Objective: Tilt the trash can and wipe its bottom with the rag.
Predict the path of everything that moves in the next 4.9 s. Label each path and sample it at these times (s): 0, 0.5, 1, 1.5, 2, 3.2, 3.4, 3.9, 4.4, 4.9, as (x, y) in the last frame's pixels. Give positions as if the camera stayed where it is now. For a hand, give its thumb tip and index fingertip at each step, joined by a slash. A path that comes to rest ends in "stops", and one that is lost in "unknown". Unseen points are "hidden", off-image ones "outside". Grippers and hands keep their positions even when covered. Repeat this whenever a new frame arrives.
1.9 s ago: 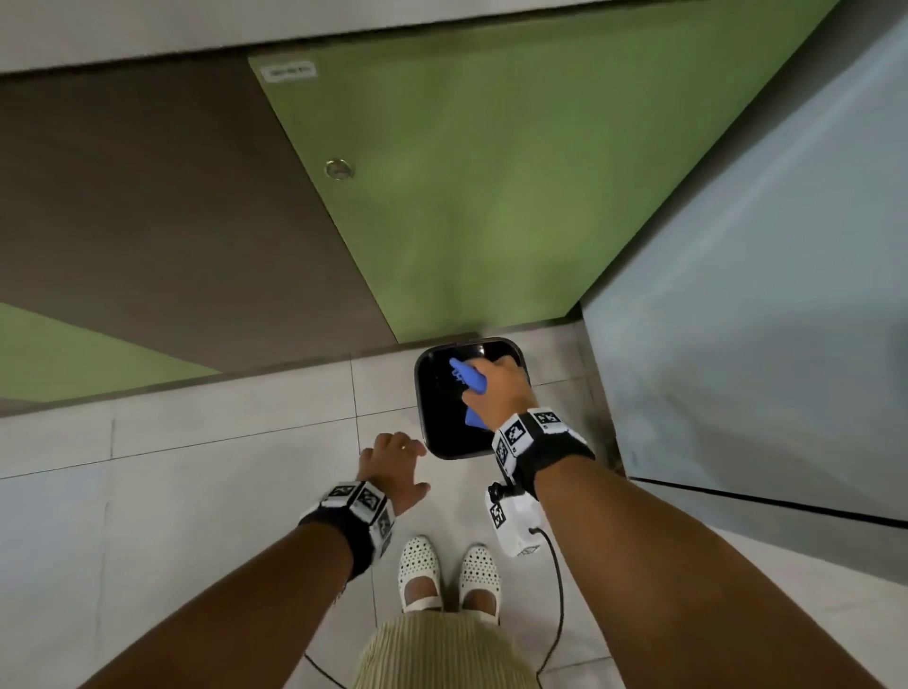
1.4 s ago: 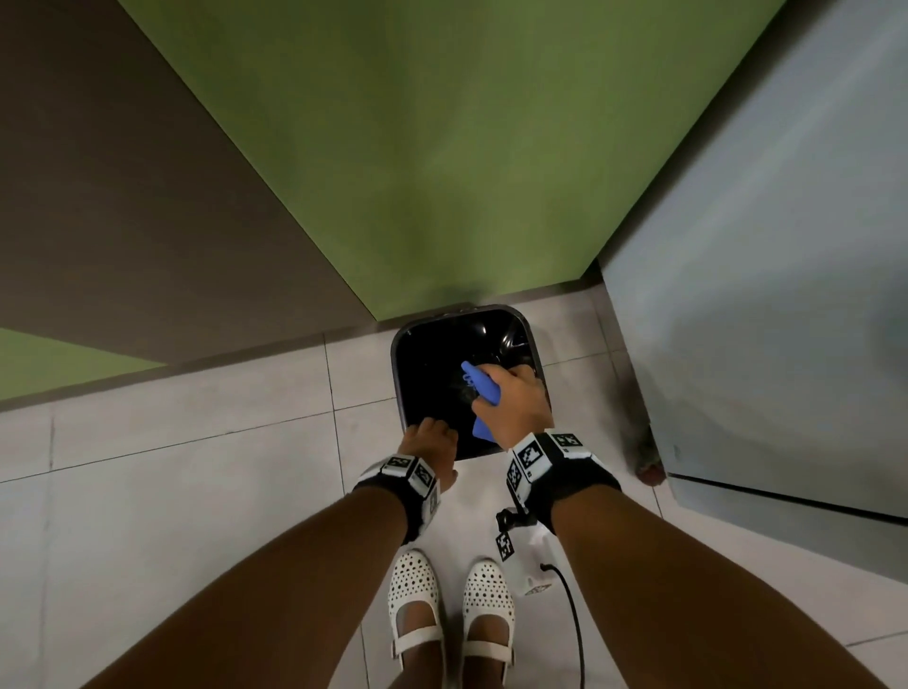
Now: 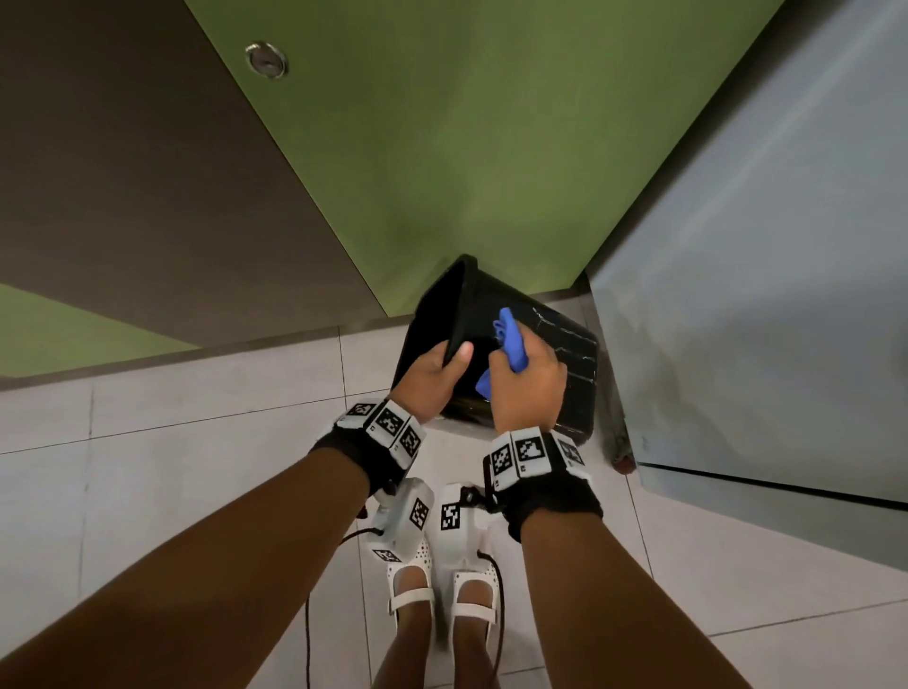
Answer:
blue rag: (508, 345) (483, 343) (476, 352) (495, 342) (545, 335) (484, 373) (454, 381) (460, 396) (470, 393) (468, 394)
black plastic trash can: (492, 352) (518, 350) (511, 356) (491, 350) (481, 364) (455, 381) (460, 386) (462, 395) (470, 393) (467, 404)
left hand: (470, 343)/(480, 344) (464, 331)/(485, 343) (450, 328)/(474, 347) (422, 319)/(447, 350) (420, 337)/(444, 348) (427, 360)/(434, 389) (428, 358)/(439, 376) (431, 372)/(442, 386) (442, 363)/(447, 369) (421, 371)/(430, 378)
right hand: (497, 350)/(514, 321) (472, 348)/(486, 317) (456, 357)/(466, 340) (472, 347)/(493, 317) (528, 330)/(545, 311) (471, 371)/(485, 350) (443, 381)/(452, 354) (453, 394)/(460, 371) stops

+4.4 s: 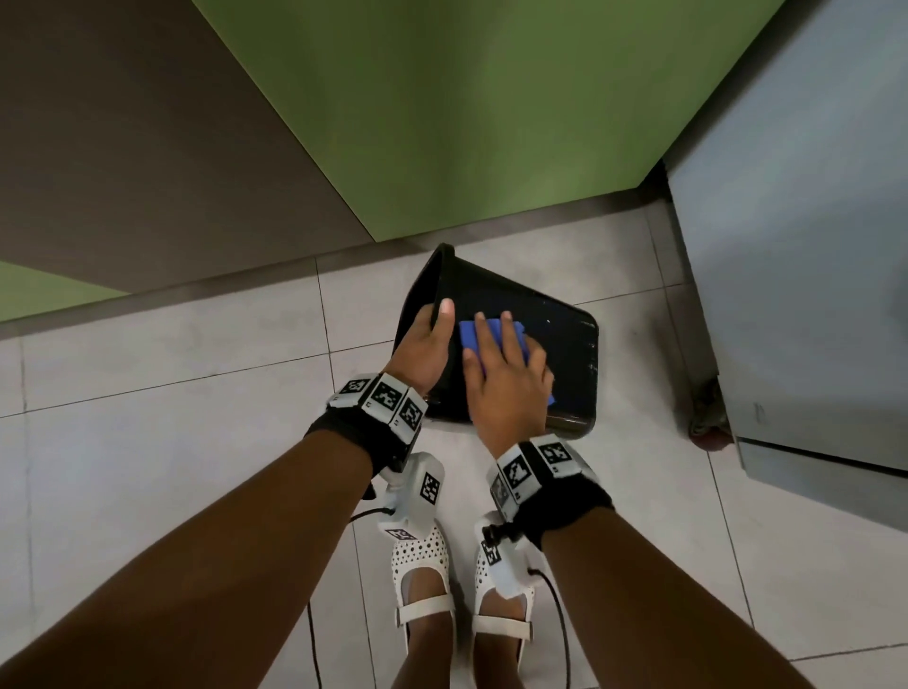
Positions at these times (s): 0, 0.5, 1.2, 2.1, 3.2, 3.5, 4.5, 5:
blue rag: (494, 345) (491, 345) (485, 334) (550, 336) (495, 352) (492, 345) (507, 306) (498, 288)
black plastic trash can: (494, 345) (489, 362) (491, 367) (501, 364) (508, 364) (518, 314) (517, 336) (517, 332)
left hand: (449, 298)/(458, 309) (417, 313)/(433, 324) (414, 318)/(431, 335) (451, 310)/(459, 302) (479, 278)/(503, 318) (472, 273)/(491, 299) (439, 318)/(456, 320) (445, 311)/(459, 312)
right hand: (470, 346)/(483, 308) (466, 349)/(480, 312) (464, 337)/(474, 300) (532, 335)/(550, 301) (485, 342)/(486, 324) (467, 349)/(474, 327) (492, 300)/(503, 277) (488, 280)/(493, 267)

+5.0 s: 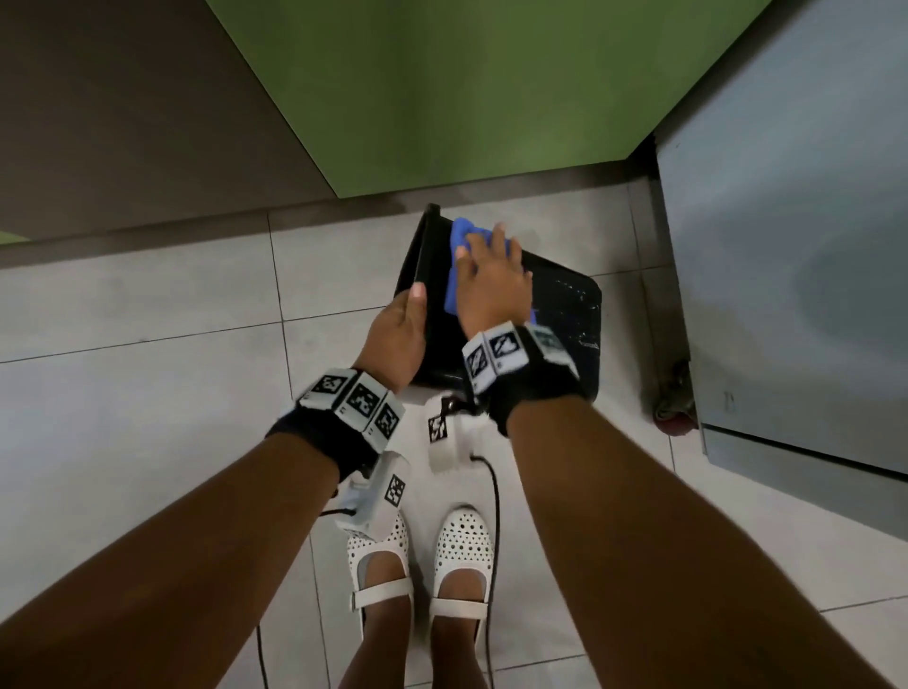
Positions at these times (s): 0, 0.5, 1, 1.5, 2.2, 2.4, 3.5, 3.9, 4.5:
blue rag: (475, 259) (492, 281) (558, 337) (565, 319) (535, 318) (456, 297) (579, 340) (532, 313) (523, 305)
left hand: (416, 281)/(431, 283) (427, 272)/(433, 297) (406, 275)/(414, 307) (418, 280)/(425, 309) (408, 270)/(424, 290) (410, 268)/(431, 291) (422, 274)/(423, 306) (432, 272)/(439, 295) (423, 279)/(437, 301)
right hand: (465, 248)/(471, 235) (479, 285)/(501, 250) (556, 342)/(583, 317) (553, 318)/(588, 296) (513, 333)/(536, 290) (423, 311)/(434, 259) (574, 340)/(606, 322) (520, 316)/(538, 280) (533, 289)/(549, 264)

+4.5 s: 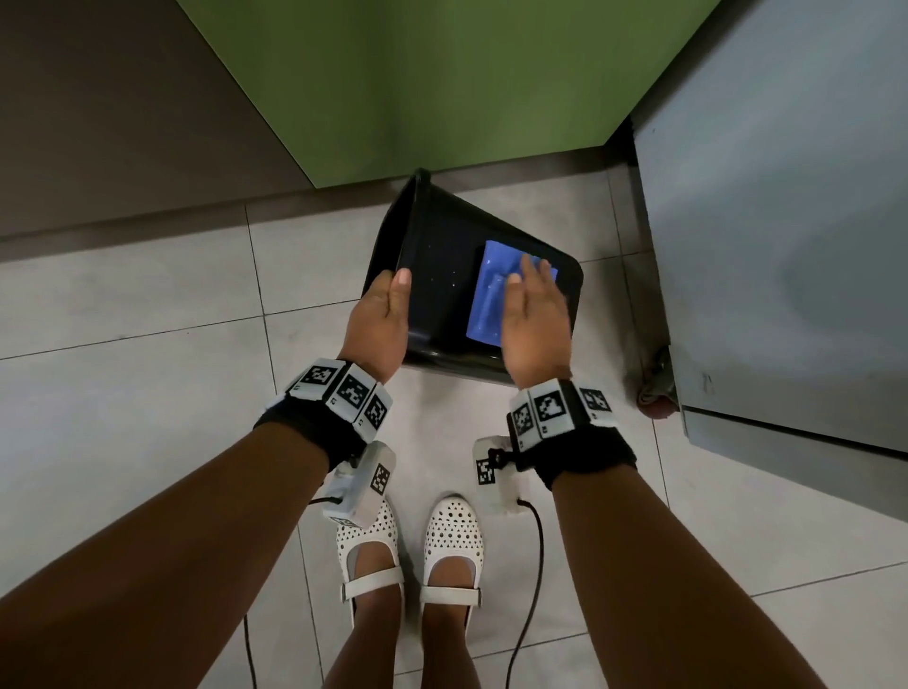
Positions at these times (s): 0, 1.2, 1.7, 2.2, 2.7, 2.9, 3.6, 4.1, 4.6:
blue rag: (504, 291) (522, 262) (465, 273) (532, 294) (534, 297) (493, 257) (458, 285) (561, 294) (524, 288)
black plastic trash can: (470, 281) (463, 278) (476, 285) (466, 305) (477, 287) (478, 266) (463, 270) (463, 278) (465, 269)
left hand: (401, 265)/(416, 288) (387, 264)/(409, 281) (412, 268)/(429, 292) (440, 174)/(442, 229) (436, 177)/(432, 219) (418, 203)/(423, 211) (392, 245)/(413, 262) (383, 266)/(400, 276) (383, 248)/(392, 253)
right hand: (513, 274)/(529, 249) (511, 241)/(535, 216) (431, 268)/(449, 223) (514, 283)/(539, 252) (518, 295)/(546, 257) (462, 244)/(475, 213) (417, 273)/(438, 233) (543, 280)/(570, 257) (484, 281)/(502, 246)

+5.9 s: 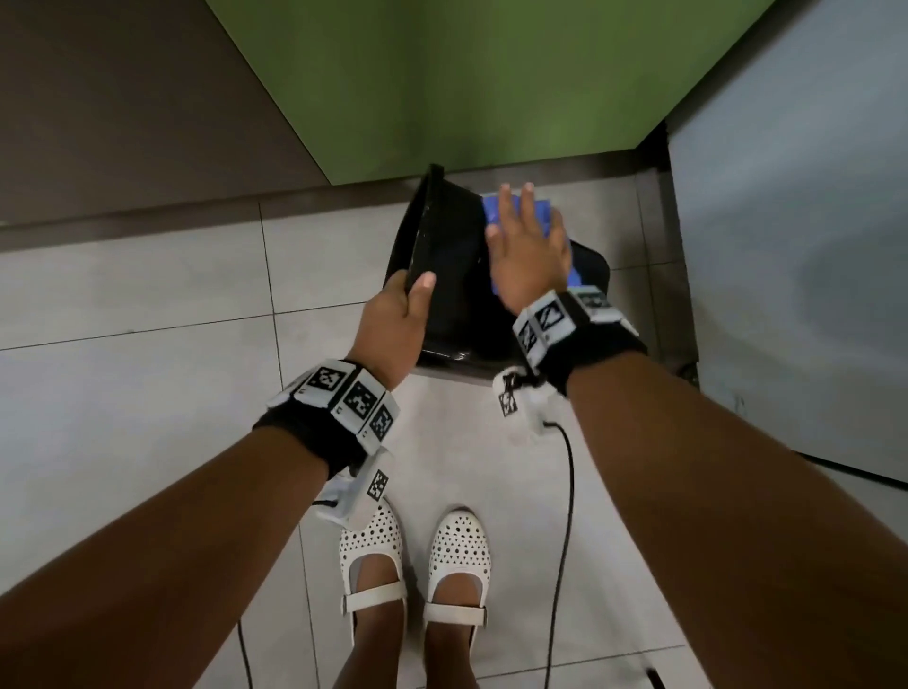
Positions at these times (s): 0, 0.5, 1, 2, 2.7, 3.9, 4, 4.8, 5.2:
blue rag: (525, 230) (545, 248) (539, 270) (574, 253) (583, 309) (584, 341) (575, 337) (509, 293) (569, 304)
black plastic trash can: (485, 281) (484, 282) (489, 280) (490, 288) (495, 309) (488, 336) (490, 332) (509, 318) (485, 322)
left hand: (426, 270)/(428, 282) (421, 266)/(425, 286) (424, 260)/(425, 277) (415, 260)/(421, 287) (415, 278)/(419, 299) (485, 203)/(475, 247) (474, 203)/(476, 241) (446, 233)/(473, 277) (449, 251)/(469, 283)
right hand: (493, 224)/(505, 187) (512, 238)/(524, 207) (505, 259)/(520, 222) (560, 235)/(571, 216) (577, 296)/(599, 275) (588, 321)/(607, 303) (580, 317)/(590, 299) (452, 300)/(463, 260) (594, 289)/(601, 275)

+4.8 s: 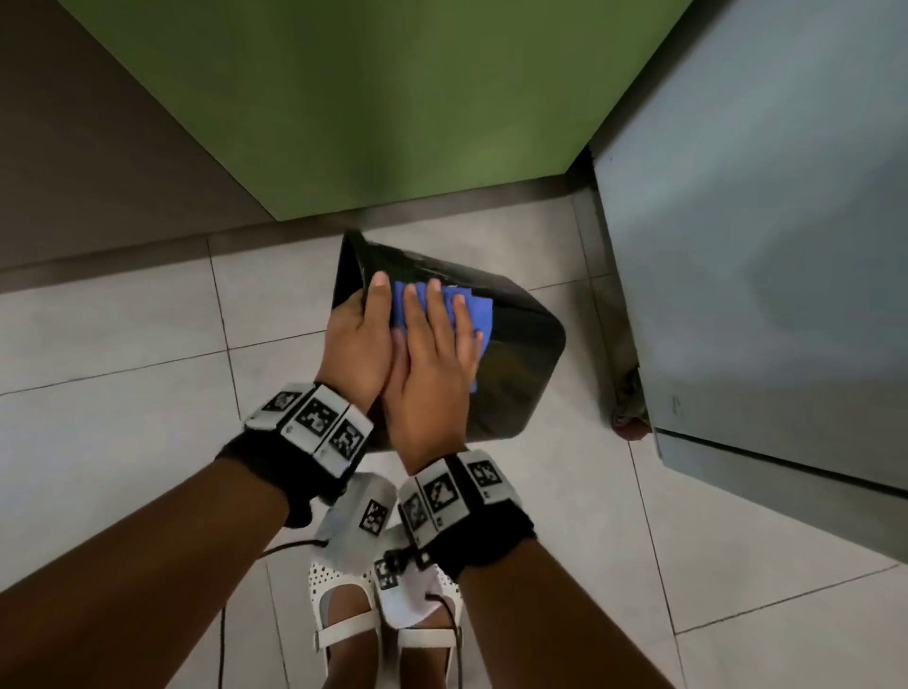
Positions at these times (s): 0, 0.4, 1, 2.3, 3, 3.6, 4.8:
blue rag: (447, 320) (509, 324) (541, 341) (517, 284) (492, 327) (547, 320) (501, 324)
black plastic trash can: (447, 344) (427, 349) (458, 306) (442, 310) (456, 314) (458, 309) (440, 298)
left hand: (381, 268)/(409, 308) (385, 284)/(410, 312) (417, 273)/(441, 290) (402, 294)/(407, 317) (376, 285)/(381, 305) (381, 288)/(385, 302) (374, 278)/(379, 288)
right hand: (392, 331)/(402, 291) (529, 309)/(537, 294) (552, 327)/(559, 309) (503, 258)/(508, 248) (450, 324)/(468, 286) (536, 315)/(551, 290) (476, 349)/(473, 294)

